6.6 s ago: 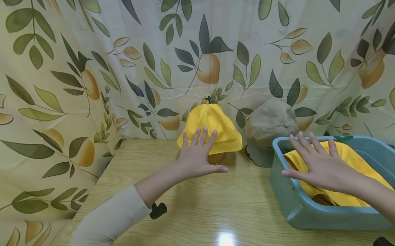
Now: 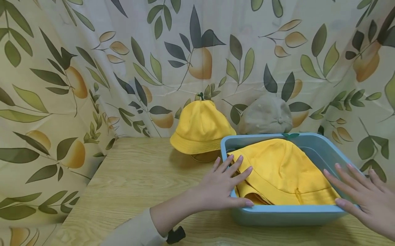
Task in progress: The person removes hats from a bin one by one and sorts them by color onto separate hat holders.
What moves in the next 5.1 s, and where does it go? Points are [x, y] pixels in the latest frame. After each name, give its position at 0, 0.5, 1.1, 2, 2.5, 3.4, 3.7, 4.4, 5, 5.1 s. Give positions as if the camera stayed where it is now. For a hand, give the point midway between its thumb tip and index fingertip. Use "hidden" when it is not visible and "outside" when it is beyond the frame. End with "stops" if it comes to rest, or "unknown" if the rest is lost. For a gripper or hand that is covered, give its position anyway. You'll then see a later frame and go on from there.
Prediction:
blue plastic bin: [290, 180] [281, 180] [272, 181] [262, 181] [251, 181] [237, 179] stops
yellow bucket hat: [281, 172] [271, 172] [264, 173] [255, 173] [243, 172] [232, 171] [228, 170] stops
right hand: [333, 184] [321, 188] [311, 190] [302, 190] [290, 190] unknown

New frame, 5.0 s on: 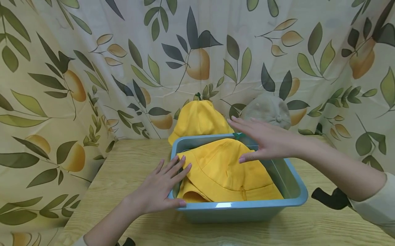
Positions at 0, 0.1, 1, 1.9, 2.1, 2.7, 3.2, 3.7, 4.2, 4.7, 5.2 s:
yellow bucket hat: [228, 171] [228, 171] [228, 171] [227, 170] [227, 168] [226, 164] [223, 159] [224, 163] [221, 159] [223, 154] [231, 153]
right hand: [239, 140] [235, 139] [218, 147] [231, 148] [233, 145] [234, 138] [238, 132] [213, 138] [222, 143] [250, 144] [264, 127]

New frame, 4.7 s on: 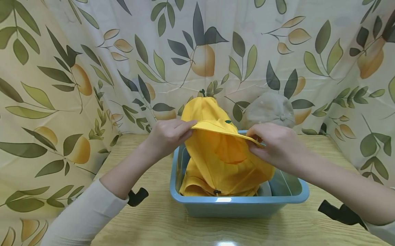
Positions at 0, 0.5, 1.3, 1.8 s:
yellow bucket hat: [227, 150] [235, 150] [226, 109] [211, 61]
left hand: [203, 127] [205, 152] [185, 133] [163, 93]
right hand: [254, 141] [268, 125] [283, 104] [274, 76]

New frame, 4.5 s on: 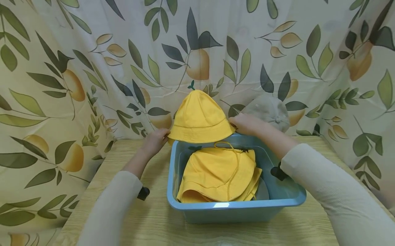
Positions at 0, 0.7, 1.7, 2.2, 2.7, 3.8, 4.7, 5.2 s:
yellow bucket hat: [218, 174] [218, 174] [218, 174] [218, 174] [218, 174] [221, 168] [224, 133] [225, 130]
left hand: [176, 135] [178, 143] [194, 167] unknown
right hand: [243, 128] [240, 126] [237, 143] [244, 148] [242, 155] [238, 148] [260, 109] [266, 112]

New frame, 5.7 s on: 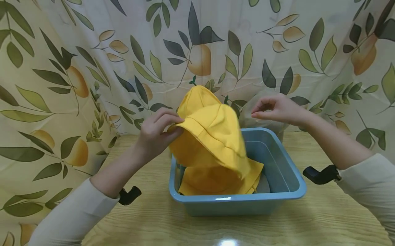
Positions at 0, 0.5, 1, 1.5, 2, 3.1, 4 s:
yellow bucket hat: [211, 139] [214, 144] [218, 141] [220, 139] [217, 138] [221, 123] hidden
left hand: [191, 124] [205, 113] [207, 112] [199, 116] [187, 127] [177, 137] unknown
right hand: [260, 117] [244, 113] [233, 116] [258, 120] [258, 120] [274, 121] unknown

